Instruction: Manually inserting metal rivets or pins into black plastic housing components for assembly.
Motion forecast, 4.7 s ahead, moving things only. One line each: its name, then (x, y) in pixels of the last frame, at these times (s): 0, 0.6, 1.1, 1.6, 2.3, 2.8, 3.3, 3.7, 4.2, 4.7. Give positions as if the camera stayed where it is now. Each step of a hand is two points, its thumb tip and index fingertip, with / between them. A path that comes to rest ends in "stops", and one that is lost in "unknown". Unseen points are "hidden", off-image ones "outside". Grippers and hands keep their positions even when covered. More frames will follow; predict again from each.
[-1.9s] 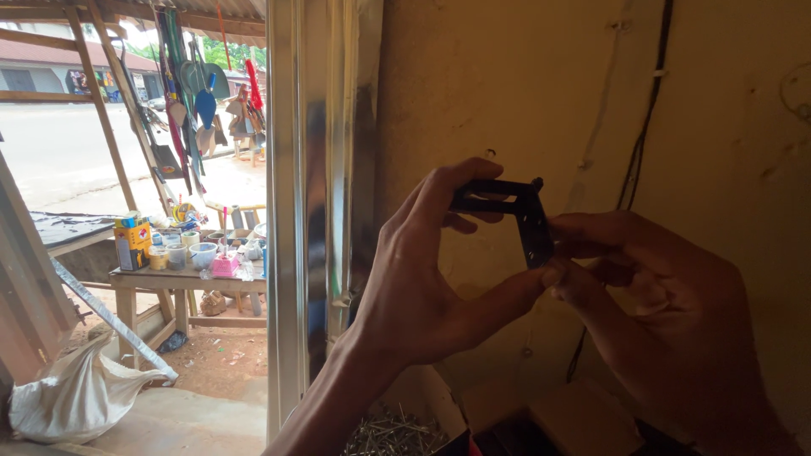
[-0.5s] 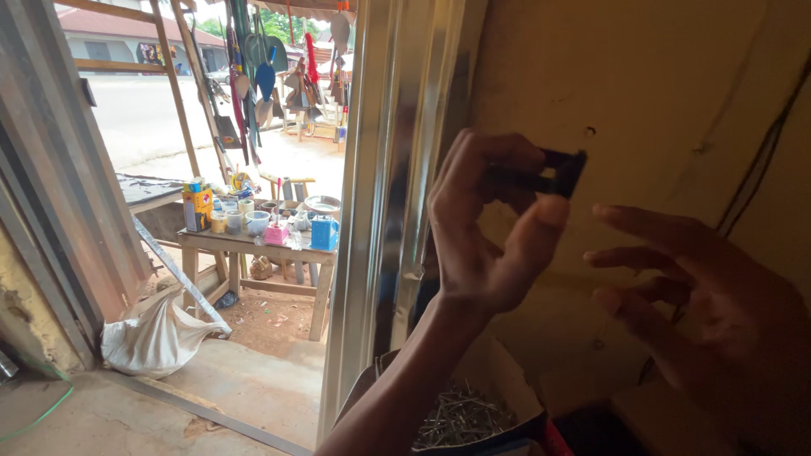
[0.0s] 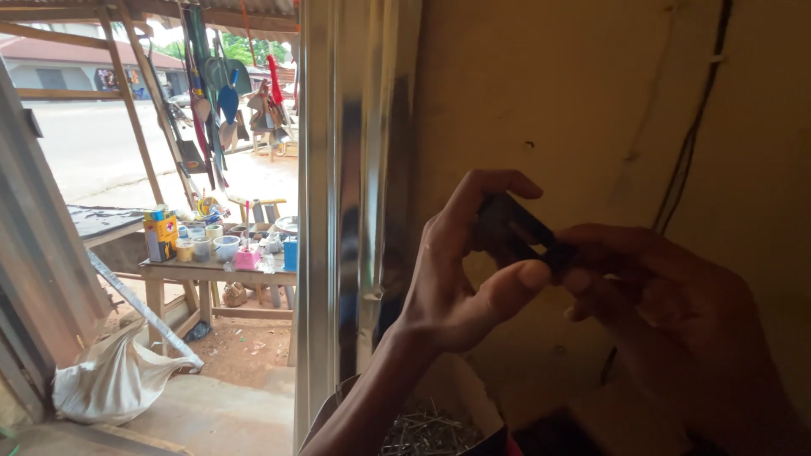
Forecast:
black hinged hasp: (520, 236) (549, 252) (600, 256) (630, 236) (549, 247) (554, 254) (589, 243) (565, 219) (609, 225) (601, 234)
left hand: (540, 269)/(527, 200) (512, 263)/(573, 201) (580, 256)/(591, 232) (586, 277)/(587, 274) (534, 225)/(549, 199) (544, 235)/(557, 217) (576, 257)/(582, 229) (582, 235)/(579, 209) (571, 234)/(597, 152) (588, 257)/(592, 175)
right hand: (697, 261)/(672, 212) (602, 294)/(585, 258) (649, 259)/(625, 244) (629, 271)/(627, 268) (584, 305)/(577, 246) (561, 328)/(569, 229) unknown

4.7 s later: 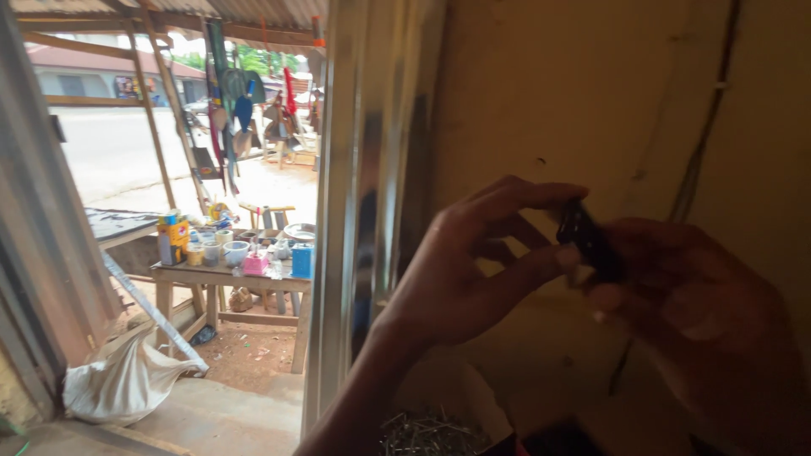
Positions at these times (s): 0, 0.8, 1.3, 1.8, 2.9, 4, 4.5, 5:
black hinged hasp: (588, 242) (564, 246) (549, 281) (537, 278) (594, 295) (599, 375) (583, 375) (589, 399)
left hand: (573, 261)/(577, 188) (564, 277)/(575, 218) (563, 310)/(588, 229) (547, 312)/(545, 273) (517, 270)/(530, 252) (560, 455)/outside (554, 424)/(565, 406) (542, 411)/(547, 401)
right hand: (740, 259)/(717, 218) (579, 301)/(580, 227) (584, 284)/(588, 253) (585, 303)/(569, 280) (619, 315)/(617, 279) (611, 379)/(619, 345) (613, 402)/(593, 373) (600, 402)/(602, 376)

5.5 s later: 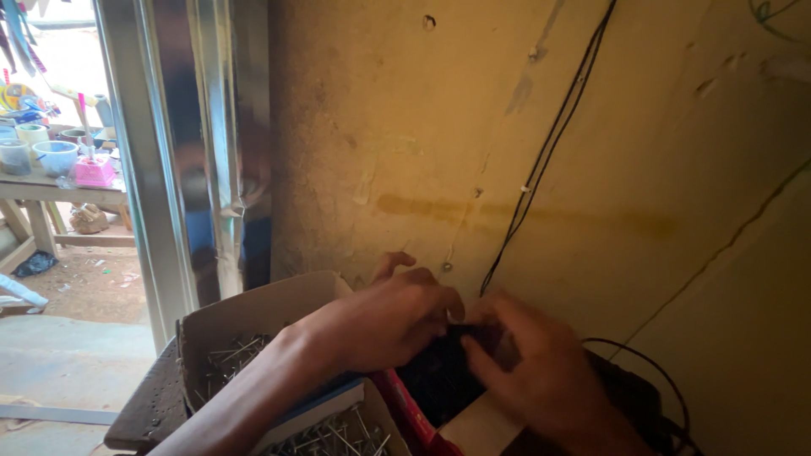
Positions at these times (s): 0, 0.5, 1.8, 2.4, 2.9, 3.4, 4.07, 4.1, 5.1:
left hand: (439, 332)/(459, 319) (443, 333)/(449, 334) (435, 317)/(440, 318) (416, 262)/(423, 251) (440, 237)/(446, 238) (461, 156)/(448, 162) (388, 329)/(393, 302) (387, 330)/(392, 303) (387, 444)/(395, 441)
right hand: (472, 346)/(474, 316) (470, 338)/(476, 298) (458, 349)/(455, 324) (452, 346)/(442, 321) (438, 351)/(436, 323) (441, 354)/(440, 326) (427, 357)/(425, 332) (426, 357)/(424, 333) (426, 340)/(426, 326)

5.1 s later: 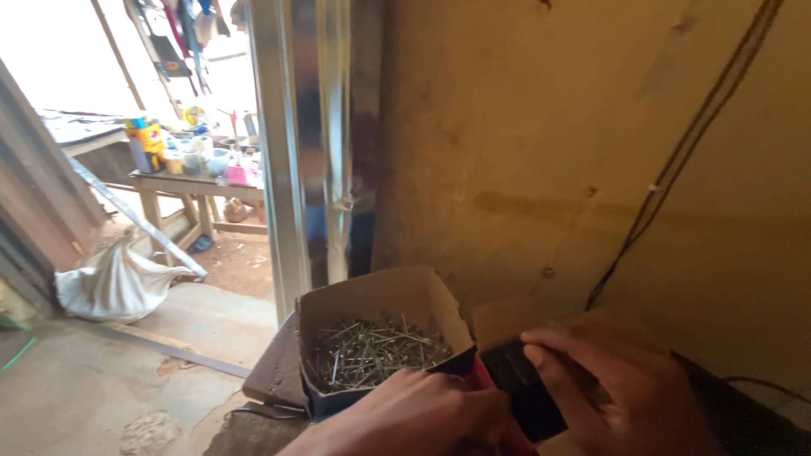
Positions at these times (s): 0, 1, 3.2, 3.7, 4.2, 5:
black hinged hasp: outside outside hidden hidden (473, 372) (482, 346)
left hand: (494, 455)/(501, 454) outside/(480, 451) (471, 352)/(469, 348) (480, 363)/(481, 357) (465, 348)/(484, 343) (472, 376)/(488, 298)
right hand: (540, 351)/(540, 335) (522, 368)/(523, 343) unknown

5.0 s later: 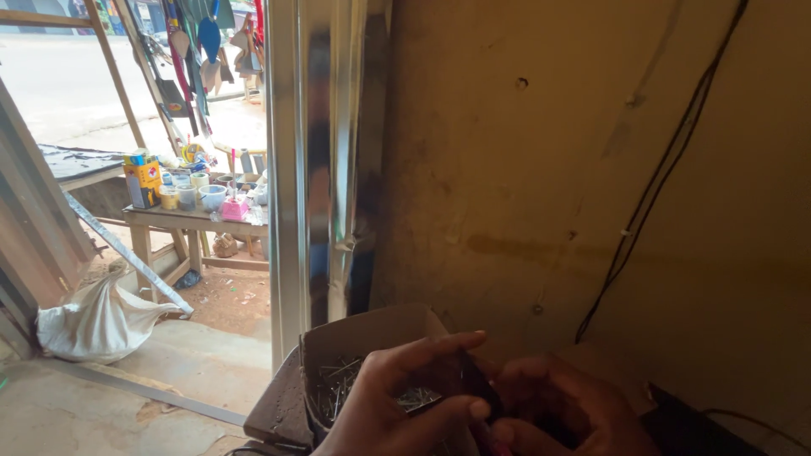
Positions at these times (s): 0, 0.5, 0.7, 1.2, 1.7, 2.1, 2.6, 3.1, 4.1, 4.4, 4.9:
black hinged hasp: (476, 384) (474, 371) (480, 375) (474, 368) (482, 375) (476, 361) (459, 335) (483, 349) (489, 335) (501, 322) (520, 417)
left hand: (474, 407)/(484, 339) (474, 390)/(472, 329) (479, 394)/(476, 333) (476, 384)/(475, 334) (472, 381)/(468, 335) (455, 360)/(451, 327) (433, 347)/(423, 322) (470, 386)/(465, 352) (480, 384)/(477, 341) (453, 353)/(465, 349) (486, 383)/(482, 368)
right hand: (503, 427)/(501, 384) (506, 417)/(504, 387) (504, 425)/(502, 392) (500, 432)/(500, 385) (507, 424)/(505, 382) (516, 411)/(509, 370) (519, 405)/(518, 346) (537, 419)/(534, 332) (578, 351)/(553, 314) (585, 344)/(557, 330) (555, 364)/(521, 374)

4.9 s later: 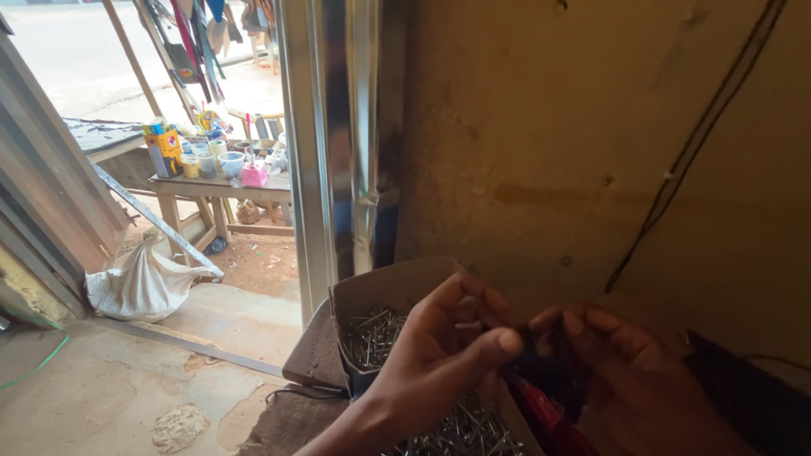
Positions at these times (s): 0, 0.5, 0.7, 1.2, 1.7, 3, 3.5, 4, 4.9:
black hinged hasp: (542, 361) (527, 320) (527, 345) (538, 354) (551, 316) (503, 315) (511, 312) (519, 310) (509, 316)
left hand: (508, 327)/(504, 314) (487, 308)/(484, 296) (493, 317)/(492, 304) (497, 322)/(496, 296) (496, 319)/(487, 313) (500, 320)/(495, 279) (507, 313)/(504, 274) (505, 312)/(499, 274) (510, 324)/(499, 271)
right hand: (579, 313)/(544, 323) (602, 295)/(580, 295) (575, 311)/(555, 309) (574, 310)/(555, 316) (621, 293)/(608, 288) (548, 375)/(535, 349) (556, 368)/(535, 331) (577, 333)/(552, 310) (542, 373)/(524, 339)

